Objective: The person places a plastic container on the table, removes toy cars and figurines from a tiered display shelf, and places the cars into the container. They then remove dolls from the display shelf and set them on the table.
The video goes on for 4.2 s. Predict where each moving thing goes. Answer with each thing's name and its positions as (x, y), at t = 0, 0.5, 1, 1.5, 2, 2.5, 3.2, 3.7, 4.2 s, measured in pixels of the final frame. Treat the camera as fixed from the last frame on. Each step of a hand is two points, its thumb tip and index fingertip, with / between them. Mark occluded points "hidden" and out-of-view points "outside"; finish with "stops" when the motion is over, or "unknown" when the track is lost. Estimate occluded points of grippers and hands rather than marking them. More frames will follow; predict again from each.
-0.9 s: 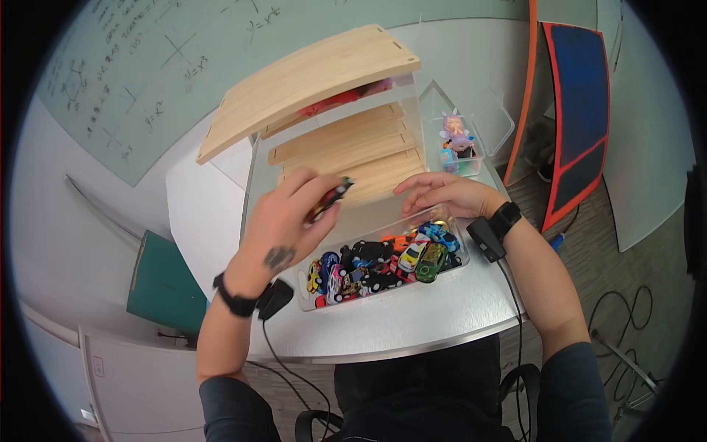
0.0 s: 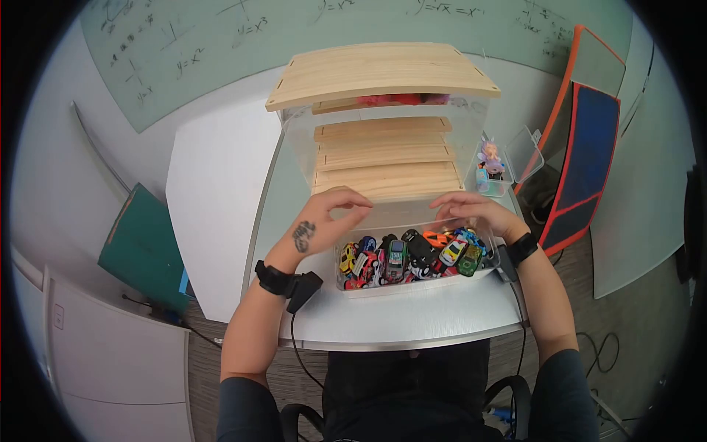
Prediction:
doll in pink dress: (376, 101) (376, 101) (357, 158) (341, 212) (350, 211) stops
doll in red dress: (407, 99) (407, 99) (407, 99) (407, 99) (404, 133) (401, 170) (393, 210) stops
doll with purple bow: (435, 99) (435, 99) (435, 99) (435, 99) (435, 99) (435, 99) (444, 132) (450, 160) (445, 205)
left hand: (365, 214)/(371, 208) (350, 191)/(362, 197) (353, 195)/(363, 198) (323, 182)/(328, 194) (326, 182)/(331, 191) (330, 183)/(335, 191) stops
right hand: (452, 206)/(433, 207) (428, 161)/(417, 146) (382, 108)/(382, 98) (357, 216)/(341, 208) (410, 114)/(409, 98) (399, 189)/(392, 178) (424, 94)/(428, 88) (453, 185)/(450, 181) (449, 212)/(436, 200)

